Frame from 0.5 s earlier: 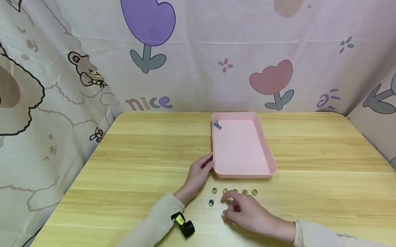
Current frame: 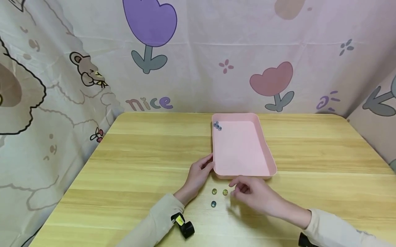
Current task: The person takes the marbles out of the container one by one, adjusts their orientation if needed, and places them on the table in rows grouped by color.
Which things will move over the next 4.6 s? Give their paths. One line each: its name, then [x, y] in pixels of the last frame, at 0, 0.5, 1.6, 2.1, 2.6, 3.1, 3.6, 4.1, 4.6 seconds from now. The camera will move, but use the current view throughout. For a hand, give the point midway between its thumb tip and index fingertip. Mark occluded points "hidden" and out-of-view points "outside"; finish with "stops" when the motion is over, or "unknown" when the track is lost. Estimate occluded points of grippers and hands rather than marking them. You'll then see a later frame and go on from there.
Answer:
right hand: [227, 194] [228, 170] [236, 135] [237, 136] [233, 134] [235, 127] [223, 120] [218, 127] [215, 130]

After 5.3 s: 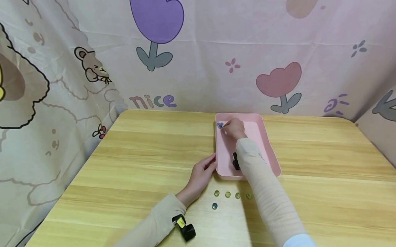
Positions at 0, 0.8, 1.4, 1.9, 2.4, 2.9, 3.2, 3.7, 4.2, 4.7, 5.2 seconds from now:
blue glass marble: [223, 128] [226, 126] [230, 121] [229, 121] [227, 128] [232, 127] [235, 125] [232, 128] [224, 138] [226, 148] [232, 155]
right hand: [220, 129] [223, 126] [227, 122] [225, 122] [223, 130] [228, 130] [229, 128] [227, 131] [219, 142] [221, 152] [227, 159]

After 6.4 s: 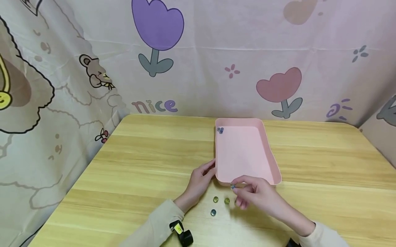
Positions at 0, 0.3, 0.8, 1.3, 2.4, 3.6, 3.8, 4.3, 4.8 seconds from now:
blue glass marble: [233, 187] [232, 200] [229, 218] [228, 214] [227, 212] [224, 214] stops
right hand: [228, 192] [227, 205] [224, 225] [223, 220] [220, 218] [220, 219] [221, 220] [220, 200] [232, 159]

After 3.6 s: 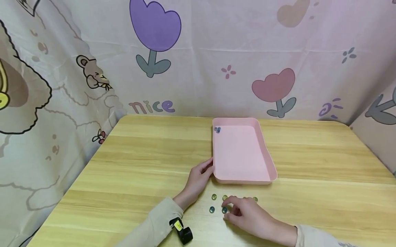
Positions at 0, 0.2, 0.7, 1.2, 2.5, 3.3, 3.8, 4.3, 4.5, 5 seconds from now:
right hand: [218, 216] [220, 216] [218, 197] [229, 157] [240, 143] [228, 129] [224, 130] [216, 130] stops

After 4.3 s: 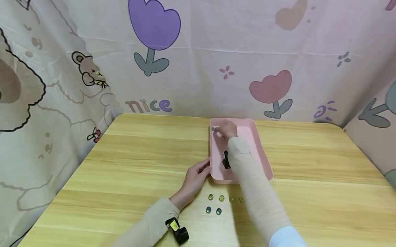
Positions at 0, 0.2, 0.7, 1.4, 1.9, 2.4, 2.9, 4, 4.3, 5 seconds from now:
blue glass marble: [215, 130] [215, 130] [214, 130] [216, 129] [225, 129] [227, 124] [230, 129] [226, 130] [230, 134] [234, 146]
right hand: [213, 130] [213, 128] [212, 130] [217, 132] [222, 130] [224, 125] [226, 131] [222, 133] [226, 137] [229, 151]

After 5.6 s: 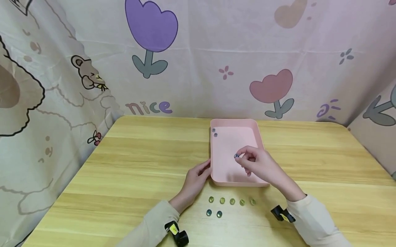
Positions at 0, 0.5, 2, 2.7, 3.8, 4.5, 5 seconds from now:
blue glass marble: [236, 156] [237, 164] [236, 210] [233, 216] stops
right hand: [233, 161] [233, 169] [233, 216] [228, 223] stops

